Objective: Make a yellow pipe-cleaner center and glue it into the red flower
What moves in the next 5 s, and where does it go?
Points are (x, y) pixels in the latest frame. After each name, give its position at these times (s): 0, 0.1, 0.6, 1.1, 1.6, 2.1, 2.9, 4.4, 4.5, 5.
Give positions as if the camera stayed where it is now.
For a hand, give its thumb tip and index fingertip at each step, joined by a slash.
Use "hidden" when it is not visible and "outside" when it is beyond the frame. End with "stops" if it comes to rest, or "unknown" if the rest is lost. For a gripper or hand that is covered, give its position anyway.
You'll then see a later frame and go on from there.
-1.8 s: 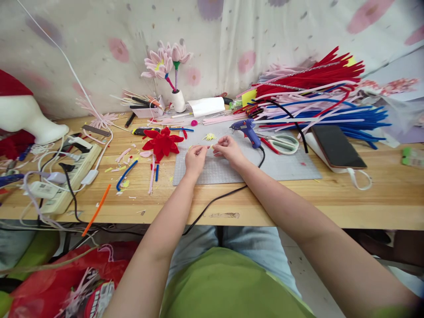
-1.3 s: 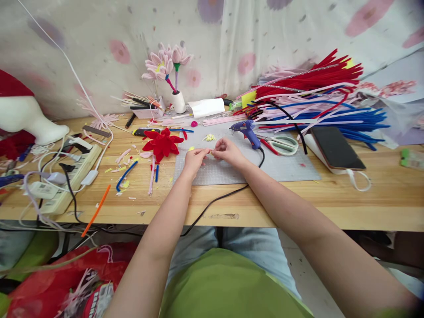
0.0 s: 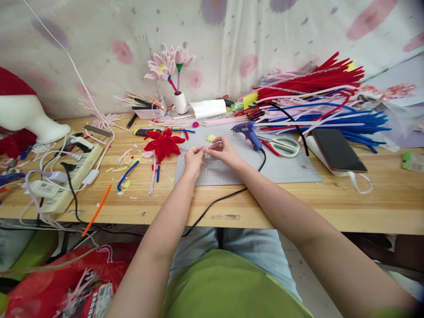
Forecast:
right hand: (206, 151)/(214, 143) (207, 150)/(214, 143) (208, 152)/(213, 144) (207, 149)/(214, 142) (209, 150)/(216, 143) (211, 149)/(218, 143) (208, 152)/(215, 142) (216, 149)/(220, 141) (216, 147)/(220, 141) (251, 137)/(265, 135)

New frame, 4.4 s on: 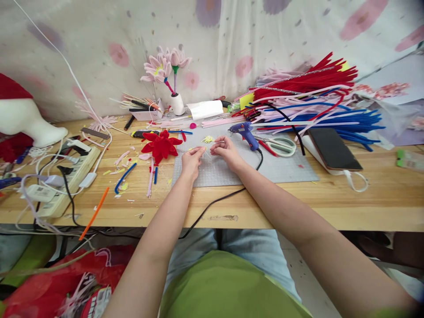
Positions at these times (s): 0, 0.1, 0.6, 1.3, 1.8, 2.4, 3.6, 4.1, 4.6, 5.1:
blue hot glue gun: (244, 132) (244, 132) (244, 131) (229, 142) (223, 147) (223, 146) (230, 140) (251, 131) (249, 131) (246, 133)
small yellow pipe-cleaner center: (203, 149) (203, 150) (201, 152) (194, 151) (197, 152) (198, 152) (199, 153) (196, 150) stops
left hand: (207, 147)/(204, 149) (207, 147)/(204, 149) (206, 150)/(203, 151) (196, 149)/(195, 151) (199, 150)/(197, 152) (199, 151)/(198, 153) (201, 150)/(199, 153) (200, 145)/(197, 148) stops
right hand: (213, 150)/(216, 142) (213, 148)/(216, 142) (248, 138)/(262, 136) (221, 150)/(228, 153) (216, 154)/(225, 157) (216, 153)/(225, 157) (223, 146)/(231, 152) (240, 135)/(246, 144) (239, 134)/(244, 140) (240, 142)/(252, 138)

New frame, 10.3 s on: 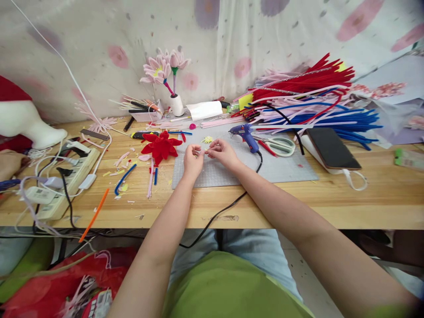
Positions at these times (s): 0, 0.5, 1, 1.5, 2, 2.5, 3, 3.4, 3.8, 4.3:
small yellow pipe-cleaner center: (203, 152) (201, 152) (203, 145) (207, 142) (200, 139) (184, 148) hidden hidden hidden hidden
left hand: (202, 149)/(201, 150) (197, 144)/(199, 146) (206, 144)/(199, 137) (207, 147)/(205, 133) (201, 141)/(202, 133) (184, 147)/(186, 147) (188, 155)/(188, 151) (188, 153)/(191, 152) (190, 154)/(191, 154) (193, 148)/(194, 147)
right hand: (205, 151)/(212, 148) (204, 153)/(210, 149) (223, 143)/(228, 139) (224, 147)/(225, 144) (223, 146)/(225, 144) (224, 142)/(228, 148) (221, 144)/(226, 152) (223, 148)/(224, 142) (226, 149)/(222, 140) (225, 150)/(220, 140)

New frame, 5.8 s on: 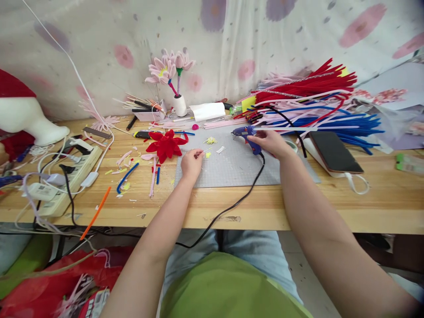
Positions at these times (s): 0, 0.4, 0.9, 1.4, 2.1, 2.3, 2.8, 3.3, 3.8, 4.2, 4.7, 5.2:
blue hot glue gun: (247, 134) (244, 132) (224, 146) (223, 146) (224, 145) (225, 144) (248, 133) stops
left hand: (203, 153)/(203, 152) (200, 153)/(200, 154) (199, 154)/(199, 154) (199, 154)/(199, 155) (200, 154)/(200, 155) (200, 154)/(200, 155) (201, 151)/(201, 152) (201, 150)/(200, 151) (196, 148)/(196, 150) (196, 147)/(195, 150) (202, 148)/(202, 149) (204, 150)/(204, 151)
right hand: (248, 138)/(251, 139) (234, 139)/(235, 141) (217, 153)/(221, 153) (217, 153)/(218, 149) (217, 153)/(219, 149) (218, 152)/(221, 149) (240, 137)/(245, 140) (247, 149)/(258, 141) (211, 154)/(206, 147) (212, 153)/(205, 148) (212, 148)/(217, 142) (209, 149)/(216, 144)

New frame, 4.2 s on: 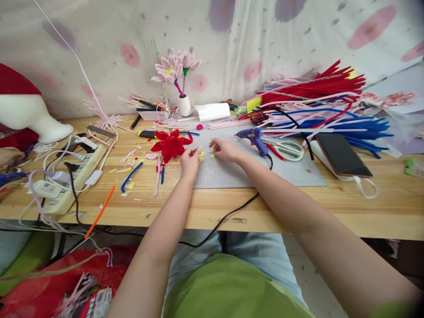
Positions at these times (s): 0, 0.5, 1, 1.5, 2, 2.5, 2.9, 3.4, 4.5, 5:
small yellow pipe-cleaner center: (199, 150) (207, 149) (209, 150) (210, 149) (210, 149) (210, 150) (210, 151) (210, 151) (215, 153) (216, 152)
left hand: (201, 147)/(200, 150) (207, 148)/(207, 149) (209, 150)/(209, 151) (209, 150)/(208, 152) (210, 150)/(210, 150) (209, 150)/(209, 149) (209, 151)/(210, 151) (210, 152)/(210, 152) (216, 153)/(213, 155) (219, 154)/(215, 155)
right hand: (217, 153)/(210, 148) (218, 148)/(222, 142) (214, 149)/(221, 145) stops

